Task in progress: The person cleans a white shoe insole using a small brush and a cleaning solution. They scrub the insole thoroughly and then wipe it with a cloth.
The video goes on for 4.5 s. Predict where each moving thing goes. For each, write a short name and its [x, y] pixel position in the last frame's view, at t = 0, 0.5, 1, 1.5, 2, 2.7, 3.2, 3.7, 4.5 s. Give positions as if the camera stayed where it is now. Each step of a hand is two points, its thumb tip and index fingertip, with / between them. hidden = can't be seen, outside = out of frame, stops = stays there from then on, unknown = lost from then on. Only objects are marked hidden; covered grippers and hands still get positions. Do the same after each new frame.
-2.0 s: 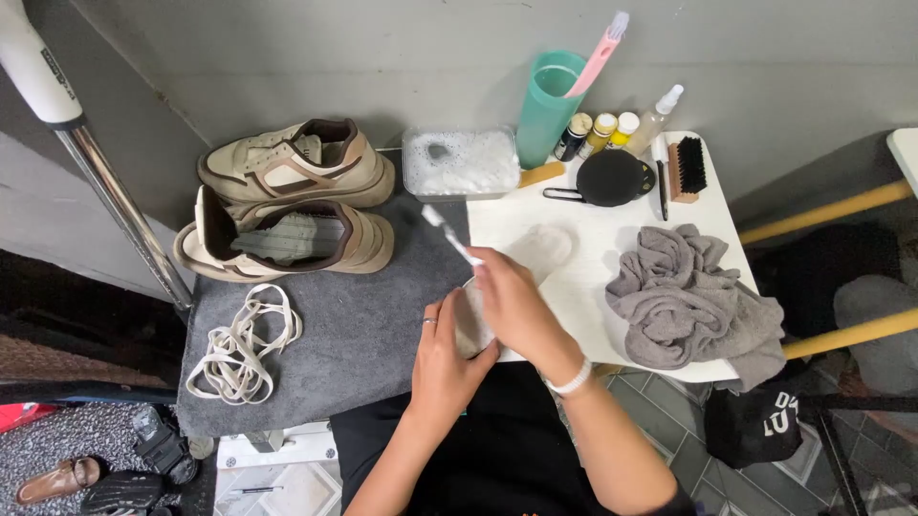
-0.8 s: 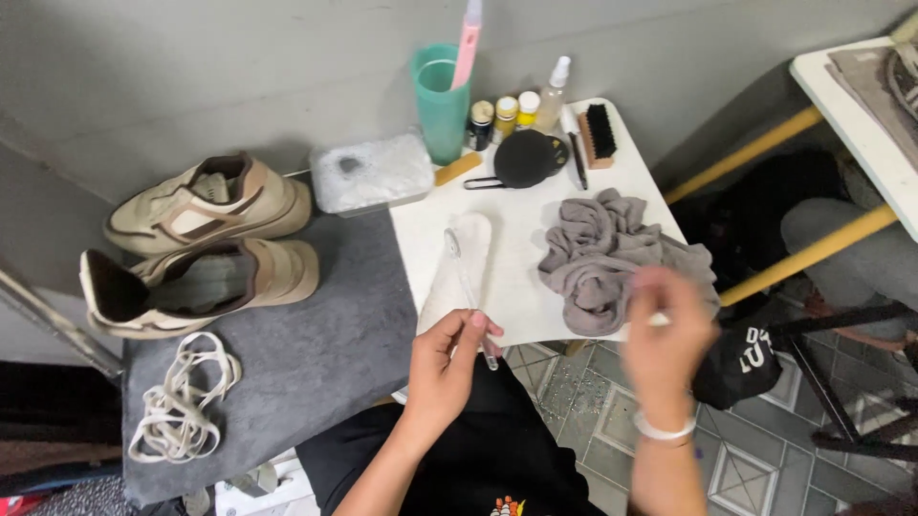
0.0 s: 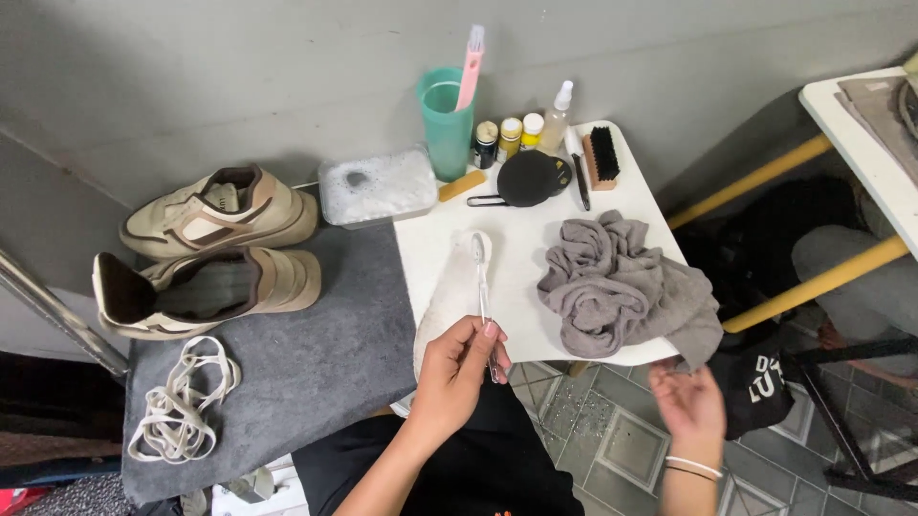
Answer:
small clear toothbrush: [483, 307] [510, 303] [516, 302] [526, 302] [519, 304] [531, 309] [502, 303] [424, 300] [531, 418]
crumpled grey cloth: [622, 290] [602, 291] [598, 283] [596, 283] [598, 283] [601, 285] [605, 286] [591, 300] [591, 300]
left hand: [491, 329]/[505, 348] [516, 331]/[526, 349] [511, 335]/[507, 355] [516, 333]/[515, 355] [517, 334]/[521, 353] [520, 333]/[532, 354] [514, 321]/[521, 344] [441, 326]/[469, 347] [455, 477]/[446, 431]
right hand: [695, 361]/[685, 354] [641, 314]/[602, 287] [517, 293]/[518, 271] [528, 293]/[517, 295] [516, 306]/[515, 321] [525, 306]/[526, 323] [537, 305]/[536, 301] [570, 302]/[579, 283] [492, 446]/[502, 444]

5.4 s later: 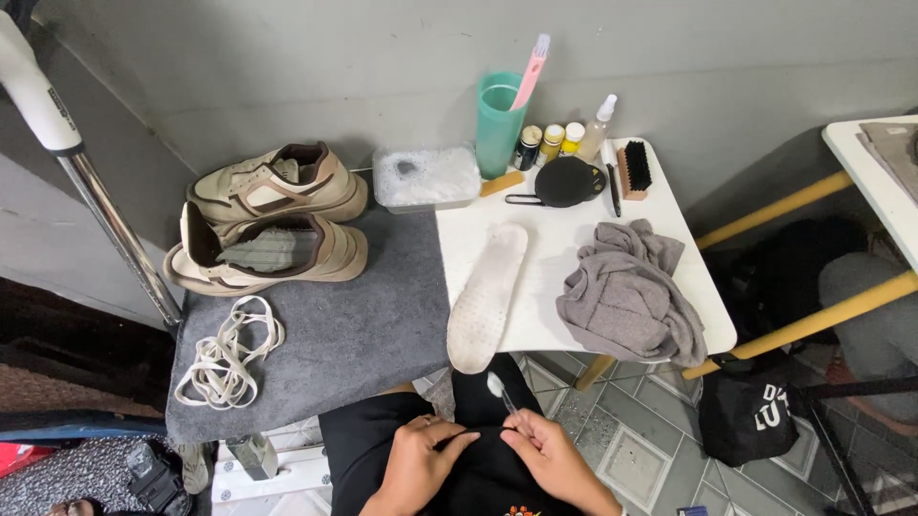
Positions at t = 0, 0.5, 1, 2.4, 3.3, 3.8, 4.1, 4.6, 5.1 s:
white shoe insole: [486, 298] [486, 298] [487, 296] [469, 279] [469, 285] [458, 288] [456, 294] stops
small clear toothbrush: [514, 413] [533, 419] [563, 320] [438, 162] [438, 162] [476, 206] [515, 267] [510, 271] [516, 266]
left hand: [479, 439]/[472, 435] [454, 438]/[458, 439] [468, 359]/[476, 379] [467, 324]/[427, 277] [475, 336]/[427, 282] [466, 331]/[418, 285] [467, 333]/[411, 281] [464, 333]/[421, 284] [466, 334]/[423, 285]
right hand: [504, 432]/[508, 441] [528, 435]/[526, 444] [575, 339]/[550, 331] [463, 167]/[449, 177] [449, 169]/[445, 176] [487, 211]/[470, 204] [529, 281]/[521, 263] [517, 285]/[505, 276] [522, 278]/[513, 270]

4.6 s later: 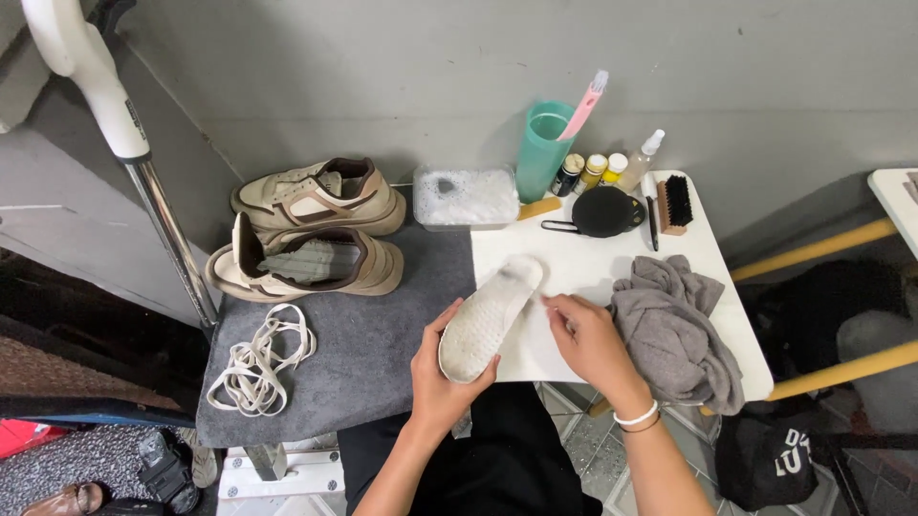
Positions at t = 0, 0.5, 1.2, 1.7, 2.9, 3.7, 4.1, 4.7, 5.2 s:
small clear toothbrush: [545, 300] [552, 295] [548, 299] [552, 304] [566, 303] [567, 291] [563, 287] [543, 293] [544, 297]
right hand: [552, 315]/[539, 303] [557, 308]/[548, 299] [555, 316]/[542, 306] [556, 320]/[547, 317] [568, 318]/[561, 317] [572, 302]/[565, 293] [572, 299]/[561, 296] [550, 302]/[539, 294] [549, 308]/[541, 310]

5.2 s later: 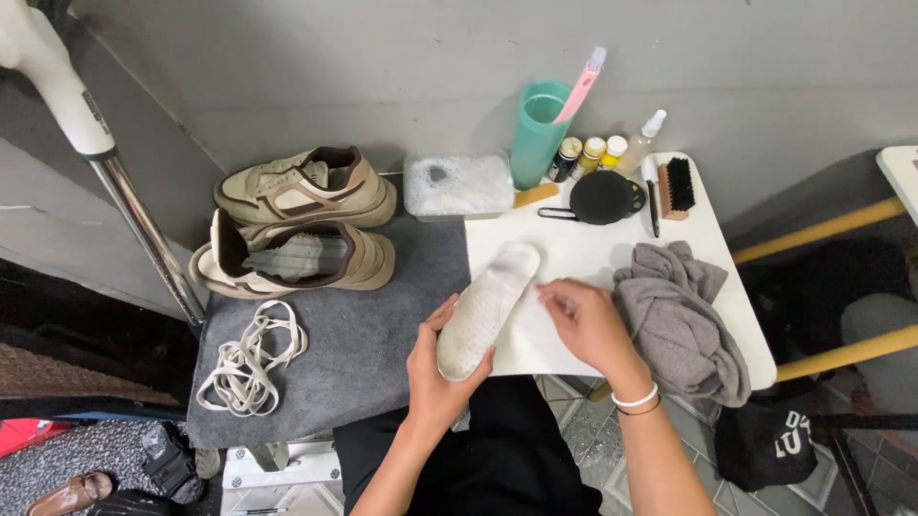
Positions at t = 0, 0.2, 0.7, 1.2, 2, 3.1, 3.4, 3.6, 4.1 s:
small clear toothbrush: [539, 290] [537, 289] [548, 284] [561, 276] [554, 289] [563, 286] [548, 293] [544, 294] [547, 286]
right hand: [545, 300]/[536, 303] [541, 299]/[532, 298] [554, 298]/[545, 297] [571, 290]/[562, 283] [557, 303]/[546, 297] [570, 301]/[557, 297] [557, 310]/[543, 308] [554, 309]/[538, 307] [551, 300]/[537, 298]

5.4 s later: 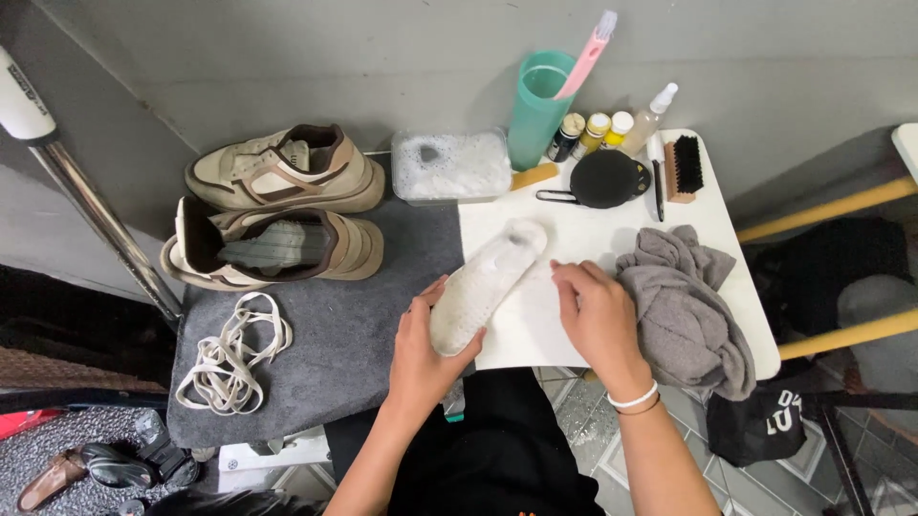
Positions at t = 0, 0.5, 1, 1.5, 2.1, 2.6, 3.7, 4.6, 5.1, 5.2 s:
small clear toothbrush: [554, 268] [537, 280] [552, 268] [536, 278] [544, 279] [570, 266] [561, 272] [561, 259] [573, 256] [575, 255]
left hand: [484, 334]/[447, 297] [483, 336]/[446, 297] [482, 336]/[439, 289] [484, 334]/[443, 278] stops
right hand: [563, 278]/[552, 281] [547, 296]/[534, 300] [558, 280]/[548, 281] [547, 291]/[535, 293] [554, 290]/[541, 292] [575, 281]/[566, 281] [571, 284]/[554, 280] [568, 268]/[561, 270] [579, 259]/[572, 259] [580, 257]/[574, 256]

